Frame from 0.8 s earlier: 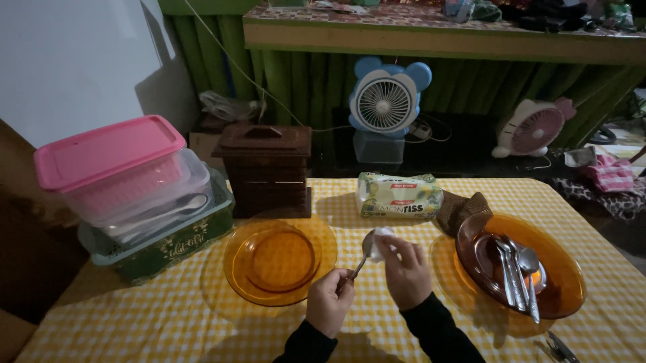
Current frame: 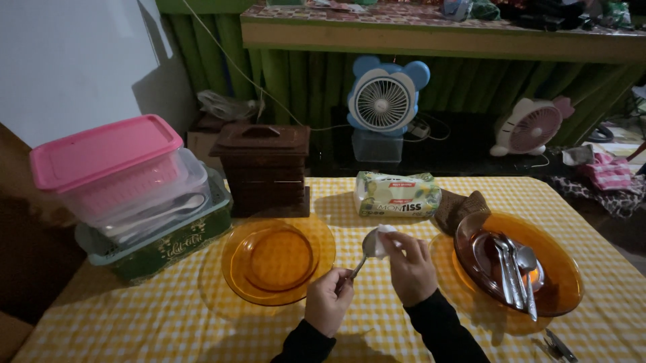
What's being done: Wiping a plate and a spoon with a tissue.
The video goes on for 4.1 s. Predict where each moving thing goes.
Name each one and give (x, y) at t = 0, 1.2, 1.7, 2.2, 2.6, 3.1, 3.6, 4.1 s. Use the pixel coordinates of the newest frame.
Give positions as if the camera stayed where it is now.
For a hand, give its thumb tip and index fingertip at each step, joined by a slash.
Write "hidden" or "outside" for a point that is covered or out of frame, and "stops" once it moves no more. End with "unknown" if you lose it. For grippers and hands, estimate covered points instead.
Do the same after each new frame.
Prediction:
metal spoon: (362, 258) (363, 259) (360, 252) (337, 236) (312, 237) (300, 243) (293, 248) (293, 250)
crumpled white tissue: (384, 240) (384, 240) (368, 250) (385, 244) (380, 243) (381, 241) (379, 244) (376, 246)
left hand: (351, 284)/(355, 280) (351, 284)/(355, 281) (344, 282)/(349, 273) (322, 266)/(323, 256) (303, 260)/(300, 250) (289, 266)/(289, 257) (283, 268)/(283, 260) (283, 269)/(283, 263)
right hand: (390, 246)/(384, 235) (395, 249)/(385, 233) (374, 261)/(363, 247) (387, 252)/(379, 240) (385, 253)/(379, 241) (388, 256)/(381, 243) (384, 255)/(379, 244) (381, 255)/(378, 245)

